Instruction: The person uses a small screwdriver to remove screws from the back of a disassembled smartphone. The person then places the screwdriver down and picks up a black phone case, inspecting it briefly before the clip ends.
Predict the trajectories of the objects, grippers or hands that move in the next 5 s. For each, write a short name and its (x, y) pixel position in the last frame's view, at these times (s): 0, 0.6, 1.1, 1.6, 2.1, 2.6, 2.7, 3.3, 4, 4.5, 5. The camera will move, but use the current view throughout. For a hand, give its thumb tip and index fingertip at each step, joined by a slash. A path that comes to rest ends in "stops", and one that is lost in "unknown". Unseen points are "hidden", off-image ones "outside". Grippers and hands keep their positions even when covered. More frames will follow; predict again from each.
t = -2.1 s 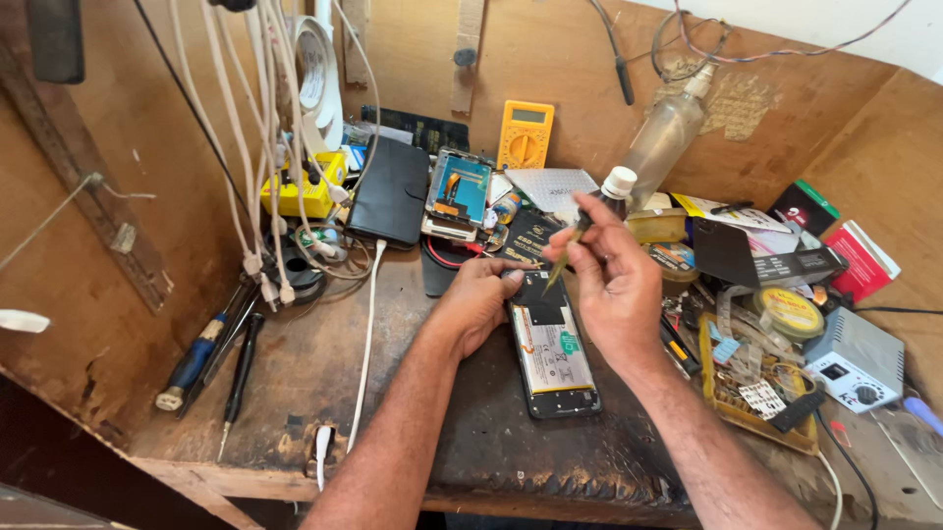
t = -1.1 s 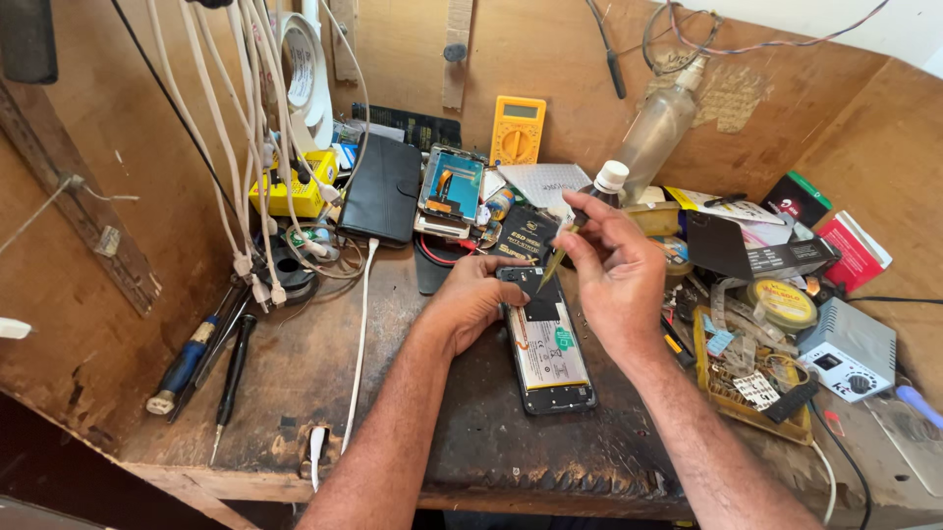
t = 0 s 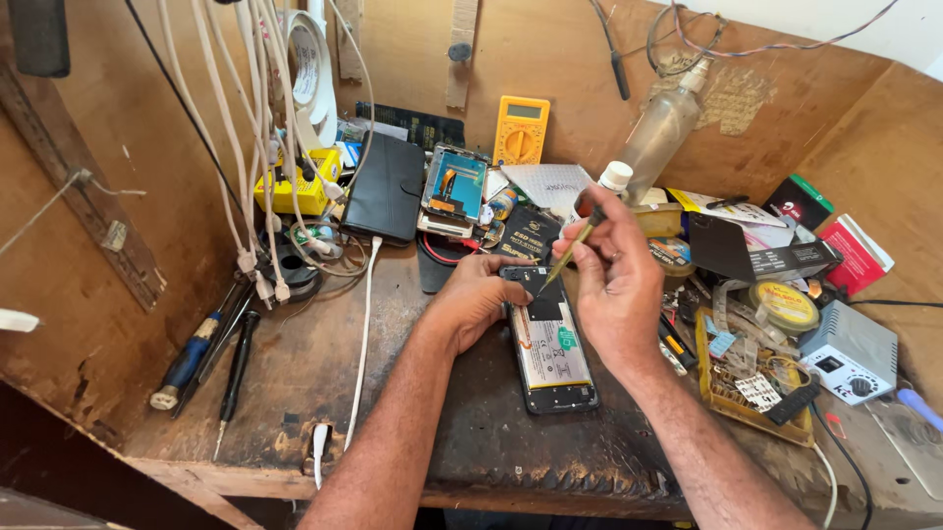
small gold screwdriver: (569, 253) (576, 284) (555, 284) (608, 308) (640, 276) (595, 251) (597, 250) (562, 237) (558, 239) (568, 234) (561, 228)
right hand: (576, 248)/(590, 191) (547, 294)/(562, 287) (540, 290)/(555, 291) (583, 315)/(599, 304) (619, 285)/(611, 282) (597, 235)/(596, 225) (602, 228)/(606, 218) (562, 225)/(583, 184) (541, 241)/(563, 188) (561, 220)/(574, 188) (566, 215)/(570, 173)

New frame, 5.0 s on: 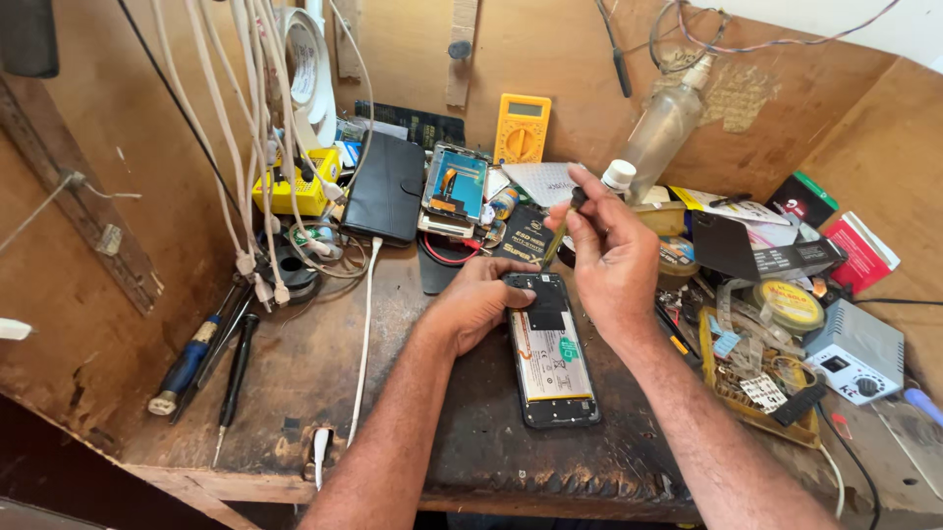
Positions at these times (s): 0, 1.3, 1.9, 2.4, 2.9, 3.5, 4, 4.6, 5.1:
small gold screwdriver: (561, 230) (562, 236) (560, 235) (559, 236) (567, 235) (563, 262) (545, 261) (550, 263) (593, 274)
right hand: (566, 217)/(570, 174) (562, 216)/(567, 176) (550, 229)/(569, 184) (556, 222)/(570, 177) (580, 229)/(608, 170) (544, 275)/(552, 271) (541, 274)/(554, 272) (544, 274)/(560, 272) (580, 288)/(595, 289)

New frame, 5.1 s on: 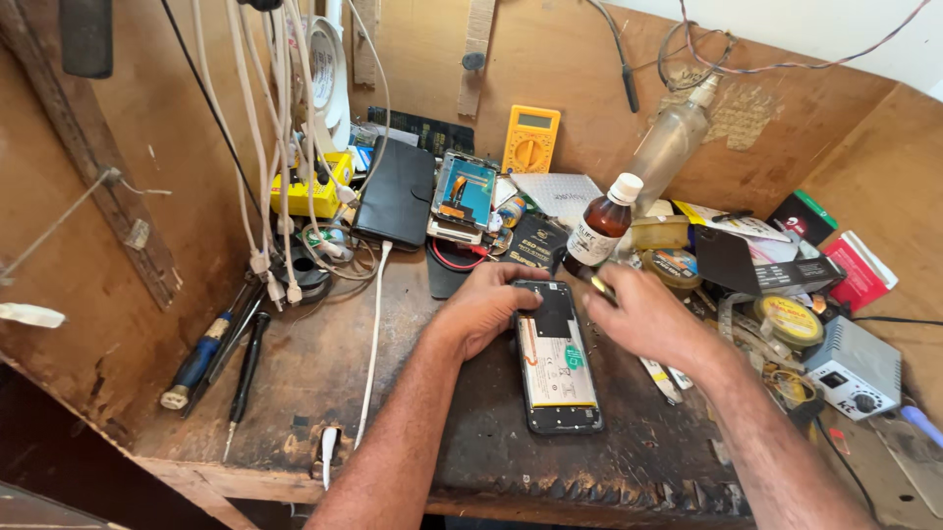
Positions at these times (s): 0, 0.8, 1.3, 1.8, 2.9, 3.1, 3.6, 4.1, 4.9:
small gold screwdriver: (601, 286) (626, 268) (611, 258) (601, 261) (595, 260) stops
left hand: (540, 301)/(549, 279) (518, 254)/(546, 278) (541, 293)/(548, 282) stops
right hand: (589, 300)/(603, 301) (617, 273)/(606, 267) (609, 251)/(650, 210) (594, 255)/(625, 208) (577, 259)/(615, 209) (585, 262)/(620, 210) (597, 248)/(617, 199) (594, 242)/(610, 207) (603, 236)/(612, 200)

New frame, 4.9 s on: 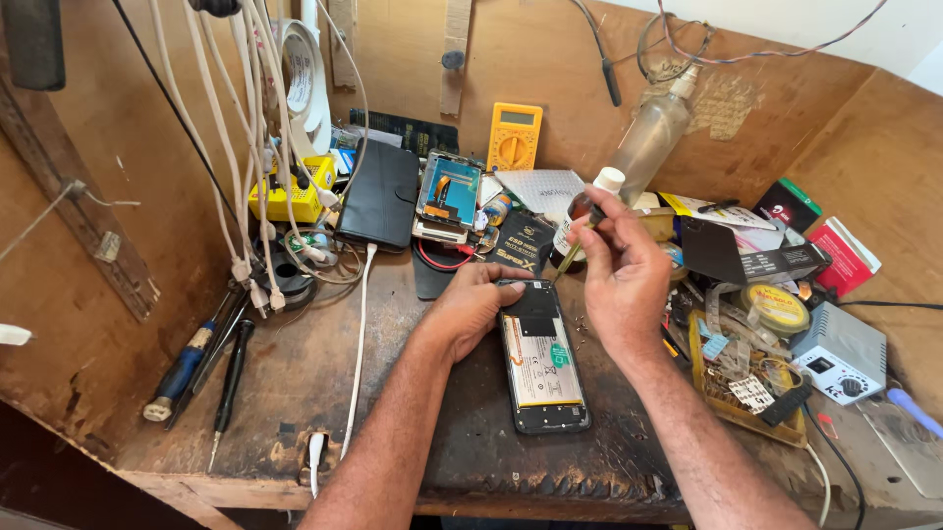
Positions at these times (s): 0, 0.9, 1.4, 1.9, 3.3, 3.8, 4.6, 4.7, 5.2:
opened smartphone with exposed battery: (541, 355) (540, 353) (538, 353) (539, 354) (542, 356) (542, 355) (536, 308) (534, 295) (518, 271)
small gold screwdriver: (572, 250) (570, 251) (570, 252) (571, 249) (634, 301) (642, 298) (584, 299) (589, 287) (602, 258)
left hand: (524, 288)/(533, 279) (489, 241)/(524, 266) (480, 237)/(526, 272) (480, 239)/(527, 274) (520, 289)/(533, 277) (519, 286)/(534, 272) (486, 234)/(499, 231) (470, 224)/(510, 231) (472, 238)/(537, 239)
right hand: (580, 229)/(588, 193) (571, 236)/(589, 194) (569, 233)/(586, 190) (577, 239)/(593, 187) (615, 300)/(620, 292) (630, 290)/(631, 289) (569, 307)/(557, 326) (571, 294)/(560, 316) (593, 264)/(581, 256)

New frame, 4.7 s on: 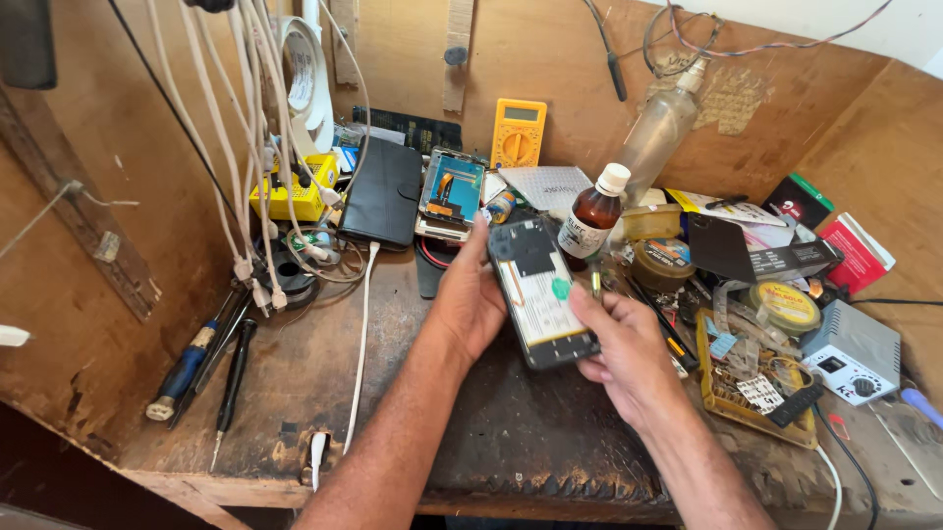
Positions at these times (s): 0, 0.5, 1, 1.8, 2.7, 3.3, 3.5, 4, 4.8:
opened smartphone with exposed battery: (541, 293) (525, 269) stops
small gold screwdriver: (597, 286) (610, 255) (612, 277) (594, 286) (569, 288) (571, 286) (574, 289) (569, 286) (565, 289)
left hand: (476, 222)/(516, 229) (478, 236)/(544, 237) (473, 230)/(536, 226) (470, 226)/(537, 221) (472, 232)/(535, 231) (481, 231)/(537, 230) (494, 233)/(542, 234) (493, 234)/(544, 237) (493, 232)/(542, 230)
right hand: (579, 292)/(568, 314) (601, 262)/(588, 254) (610, 273)/(624, 260) (577, 294)/(635, 242) (553, 298)/(592, 245) (565, 289)/(598, 234) (574, 275)/(600, 232) (582, 277)/(593, 231) (562, 275)/(587, 226)

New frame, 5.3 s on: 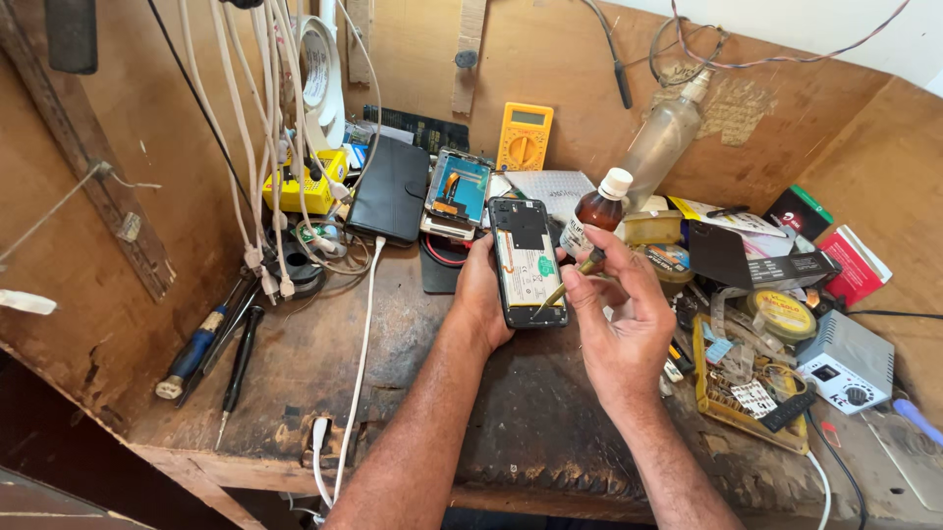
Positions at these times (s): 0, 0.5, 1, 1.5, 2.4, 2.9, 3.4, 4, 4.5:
right hand: (569, 274)/(590, 229) (570, 272)/(588, 256) (566, 294)/(567, 264) (553, 289)/(576, 273) (552, 294)/(577, 270) (557, 295)/(571, 263) (562, 282)/(606, 235) (554, 288)/(587, 231) (580, 272)/(605, 221)

